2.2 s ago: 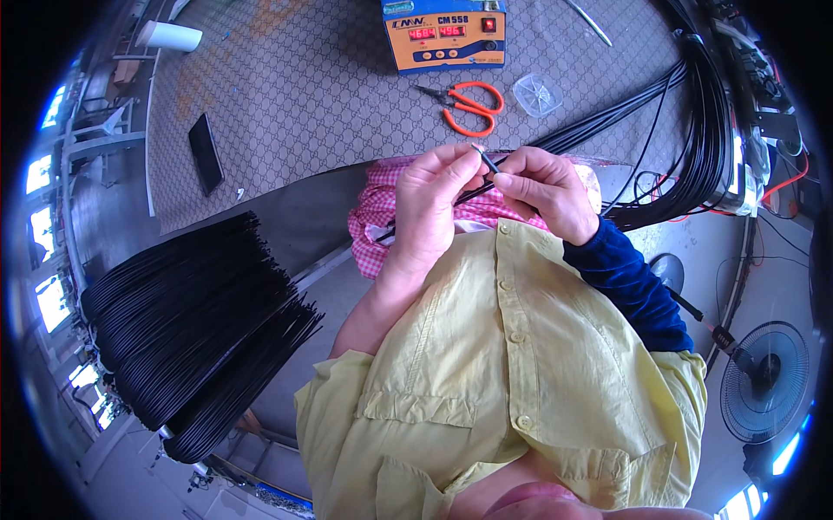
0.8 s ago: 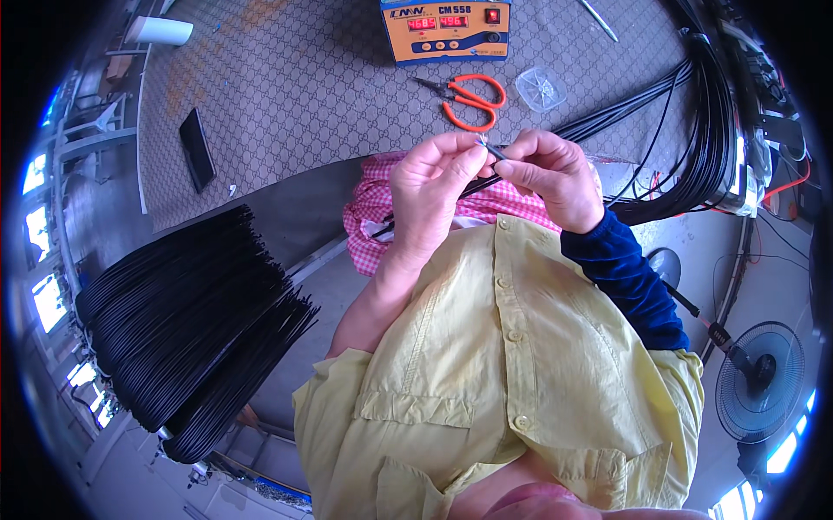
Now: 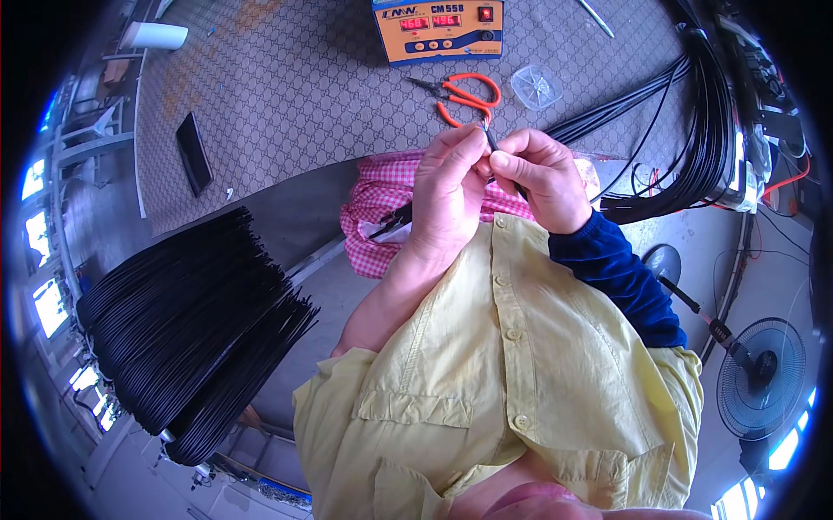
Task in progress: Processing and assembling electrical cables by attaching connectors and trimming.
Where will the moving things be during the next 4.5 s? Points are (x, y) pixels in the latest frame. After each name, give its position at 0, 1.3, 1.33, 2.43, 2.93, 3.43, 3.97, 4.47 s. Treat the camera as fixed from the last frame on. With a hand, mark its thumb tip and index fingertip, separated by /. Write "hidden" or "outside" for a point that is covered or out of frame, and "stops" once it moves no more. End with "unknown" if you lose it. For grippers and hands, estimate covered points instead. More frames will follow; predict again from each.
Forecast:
single black cable: (492, 142) (497, 153) (497, 154) (496, 159) (495, 149) (506, 131) (558, 85) (559, 84)
left hand: (468, 133)/(478, 128) (454, 124)/(473, 140) (456, 125)/(473, 141) (462, 129)/(480, 148) (453, 132)/(477, 141) (454, 129)/(474, 132) (449, 146)/(461, 145) (451, 152)/(459, 148)
right hand: (500, 155)/(499, 155) (513, 158)/(496, 166) (513, 158)/(496, 167) (514, 162)/(495, 175) (511, 154)/(496, 159) (527, 135)/(515, 137) (569, 83)/(571, 81) (576, 82)/(573, 81)

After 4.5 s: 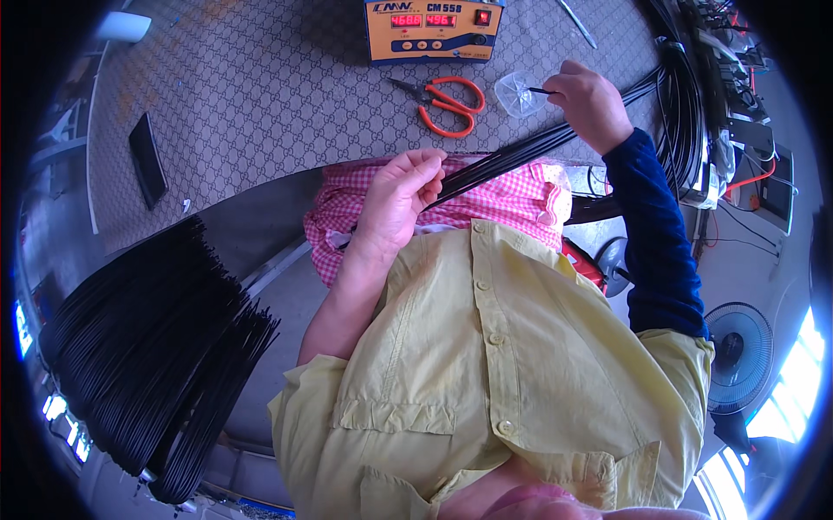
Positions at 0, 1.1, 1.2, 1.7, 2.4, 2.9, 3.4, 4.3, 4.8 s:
single black cable: (540, 91) outside outside outside outside outside outside outside outside
right hand: (558, 90)/(555, 89) outside outside outside outside outside outside outside outside

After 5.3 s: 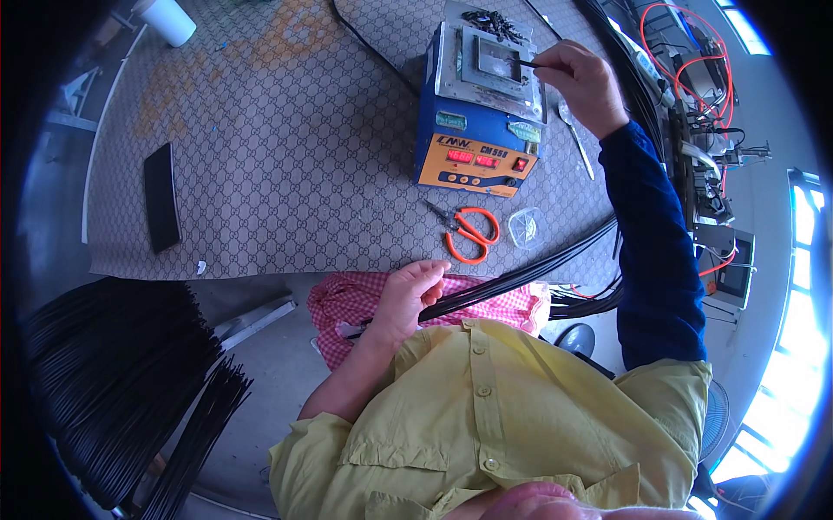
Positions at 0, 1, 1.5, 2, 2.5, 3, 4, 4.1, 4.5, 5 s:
single black cable: (528, 64) (520, 68) (510, 71) (529, 81) (528, 211) (508, 273) (461, 298) stops
orange-handled scissors: (466, 230) (466, 230) (466, 230) (466, 230) (466, 230) (466, 230) (508, 291) (500, 299) (492, 300) (488, 296)
right hand: (541, 70)/(541, 63) (533, 66)/(526, 62) (526, 69)/(518, 64) (542, 88)/(535, 79) (538, 221)/(534, 212) (511, 236)/(505, 232) (490, 294)/(483, 275) (484, 301)/(485, 286) (476, 303)/(488, 286) (478, 294)/(482, 267)

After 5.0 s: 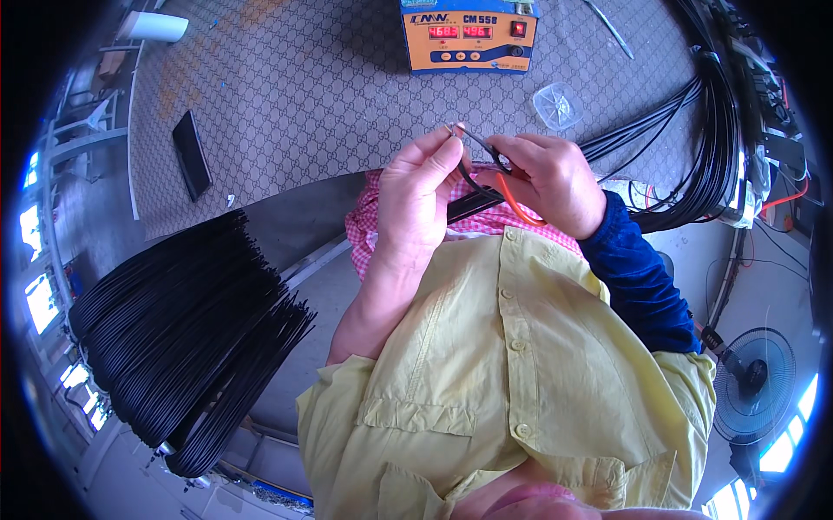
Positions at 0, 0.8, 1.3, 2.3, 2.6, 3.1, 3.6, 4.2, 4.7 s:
single black cable: (469, 179) (457, 161) (444, 167) (456, 171) (477, 141) (489, 128) (505, 125) (518, 17) outside
orange-handled scissors: (505, 175) (498, 176) (489, 181) (482, 117) stops
left hand: (449, 143)/(459, 127) (443, 133)/(446, 125) (427, 144)/(429, 134) (415, 146)/(419, 132) (446, 132)/(444, 120) (431, 111)/(468, 111) (440, 93)/(480, 110) (448, 94)/(471, 91) (425, 127)/(438, 123)
right hand: (496, 176)/(496, 145) (469, 177)/(478, 169) (459, 185)/(460, 175) (476, 141)/(476, 112) (478, 158)/(485, 146) (500, 147)/(508, 138) (522, 139)/(516, 139) (540, 36)/(535, 25) outside

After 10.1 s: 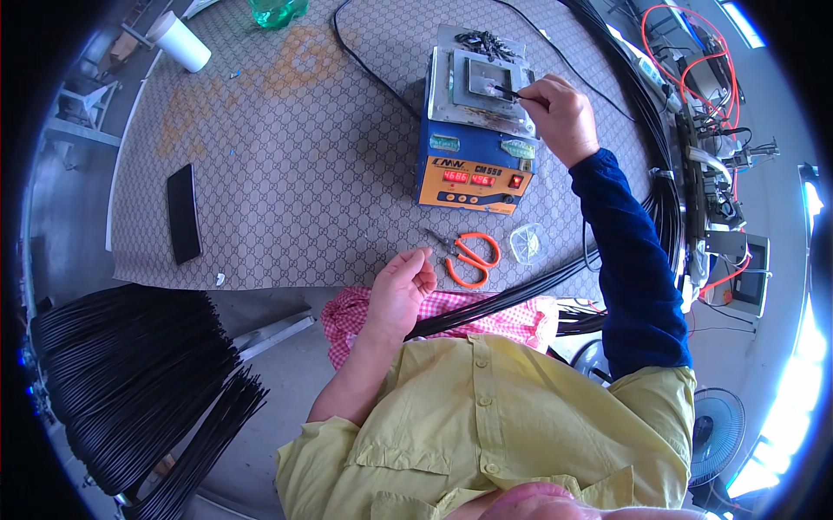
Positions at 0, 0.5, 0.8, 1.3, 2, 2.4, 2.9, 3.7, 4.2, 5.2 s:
single black cable: (509, 92) (534, 135) (551, 197) (545, 254) (534, 262) (526, 256) (521, 235) (510, 90) (505, 89) hidden
left hand: (416, 254)/(425, 253) (423, 252)/(434, 251) (459, 250)/(470, 246) (511, 249)/(529, 255) (511, 257)/(520, 254) (491, 238)/(514, 255) (488, 227)/(508, 232) (435, 286)/(440, 282) (435, 324)/(430, 311) (452, 333)/(451, 329)
right hand: (527, 99)/(528, 95) (546, 148)/(545, 142) (561, 213)/(563, 204) (553, 270)/(558, 259) (539, 274)/(544, 263) (535, 273)/(540, 262) (538, 252)/(538, 243) (526, 93)/(523, 92) (528, 92)/(520, 91) (581, 341)/(586, 326)

